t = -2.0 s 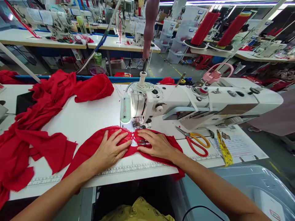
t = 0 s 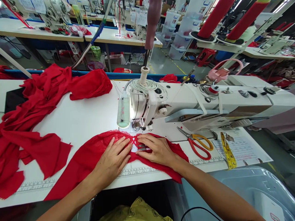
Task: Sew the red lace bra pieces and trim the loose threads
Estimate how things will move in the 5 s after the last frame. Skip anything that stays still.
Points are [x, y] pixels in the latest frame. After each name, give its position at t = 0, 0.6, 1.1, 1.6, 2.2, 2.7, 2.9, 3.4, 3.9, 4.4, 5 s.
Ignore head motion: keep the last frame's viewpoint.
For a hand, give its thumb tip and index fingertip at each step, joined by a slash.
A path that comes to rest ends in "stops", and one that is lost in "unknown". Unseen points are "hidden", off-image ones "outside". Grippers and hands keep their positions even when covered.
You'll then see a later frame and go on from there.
small metal thread snips: [143, 148] [142, 150] [141, 150] [141, 144] [137, 143] [135, 142] [135, 141] [135, 142] [134, 141] [140, 142] [138, 143]
right hand: [138, 151]/[137, 141] [139, 150]/[133, 141] [139, 150]/[133, 141] [137, 146]/[139, 148] [136, 145]/[141, 146] [137, 143]/[139, 145] [136, 143]/[139, 144] [137, 144]/[141, 146] [136, 143]/[140, 145] [140, 143]/[143, 144] [132, 144]/[132, 134]

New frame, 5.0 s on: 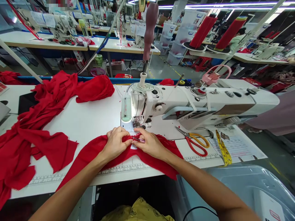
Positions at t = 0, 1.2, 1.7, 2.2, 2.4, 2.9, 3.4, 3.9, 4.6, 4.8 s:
small metal thread snips: [139, 140] [141, 139] [136, 141] [134, 141] [135, 141] [139, 142] [135, 149] [135, 146] [141, 147] [142, 149]
left hand: [131, 138]/[129, 141] [131, 137]/[128, 143] [131, 137]/[128, 142] [132, 137]/[128, 143] [132, 138]/[129, 142] [130, 138]/[128, 142] [129, 137]/[127, 139] [128, 136]/[128, 138] [129, 148]/[134, 143] [127, 148]/[133, 142]
right hand: [134, 141]/[133, 133] [137, 140]/[135, 137] [137, 143]/[141, 148] [144, 146]/[141, 150] [142, 145]/[140, 150] [138, 145]/[143, 144] [142, 143]/[134, 144] [140, 144]/[131, 139] [142, 145]/[135, 139] [137, 149]/[136, 138]

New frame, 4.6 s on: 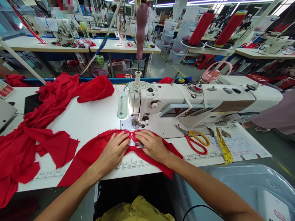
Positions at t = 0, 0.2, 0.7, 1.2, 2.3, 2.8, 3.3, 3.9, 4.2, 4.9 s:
small metal thread snips: [140, 145] [140, 146] [142, 139] [135, 136] [143, 142] [139, 144] [142, 143] stops
right hand: [141, 142]/[134, 137] [136, 146]/[135, 135] [138, 140]/[138, 135] [140, 135]/[138, 139] [141, 143]/[140, 139] [136, 143]/[135, 138] [135, 144]/[137, 135] [136, 142]/[139, 135] [136, 145]/[139, 135] [137, 147]/[138, 137]

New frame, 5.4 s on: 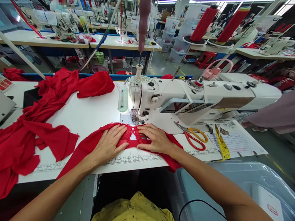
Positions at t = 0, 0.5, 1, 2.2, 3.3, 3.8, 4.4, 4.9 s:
small metal thread snips: [144, 138] [145, 137] [145, 137] [142, 141] [137, 135] [135, 136] [136, 134] [136, 139]
left hand: [127, 142]/[127, 128] [127, 141]/[130, 130] [127, 142]/[130, 132] [127, 141]/[132, 135] stops
right hand: [137, 147]/[138, 134] [138, 146]/[139, 133] [139, 146]/[139, 133] [143, 137]/[134, 133] [137, 136]/[140, 137] [134, 137]/[139, 138] [135, 135]/[141, 137] [140, 138]/[133, 135]

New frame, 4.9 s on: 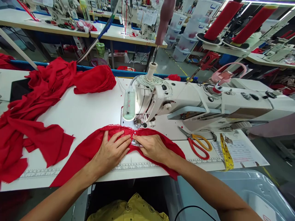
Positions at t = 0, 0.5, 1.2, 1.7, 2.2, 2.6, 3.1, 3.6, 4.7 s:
small metal thread snips: [137, 144] [138, 146] [137, 146] [136, 146] [138, 141] [136, 141] [136, 141] [139, 144] [146, 147]
left hand: [128, 146]/[132, 140] [131, 136]/[133, 138] [128, 135]/[133, 139] [124, 136]/[130, 139] [125, 135]/[129, 140] [125, 135]/[129, 140] [126, 135]/[129, 139] [126, 135]/[129, 139] [130, 146]/[132, 137]
right hand: [142, 142]/[134, 138] [141, 143]/[133, 137] [141, 144]/[134, 138] [141, 144]/[133, 136] [139, 141]/[142, 144] [138, 141]/[143, 145] [137, 140]/[141, 144] [140, 143]/[137, 140] [141, 144]/[137, 135]

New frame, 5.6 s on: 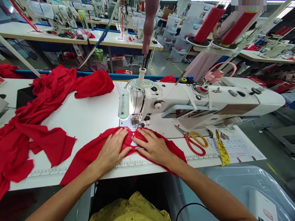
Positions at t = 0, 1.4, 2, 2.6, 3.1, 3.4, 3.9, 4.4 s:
small metal thread snips: [143, 148] [145, 146] [144, 145] [138, 147] [138, 147] [140, 144] [141, 144] [151, 161]
left hand: [130, 147]/[129, 131] [130, 145]/[131, 136] [129, 144]/[133, 136] [126, 139]/[131, 137] [127, 140]/[131, 135] [127, 140]/[131, 137] [126, 144]/[131, 139] [125, 134]/[129, 135]
right hand: [136, 148]/[133, 139] [138, 145]/[138, 136] [138, 145]/[136, 134] [142, 143]/[133, 140] [139, 141]/[131, 138] [136, 140]/[133, 137] [139, 140]/[135, 134] [147, 158]/[143, 157]

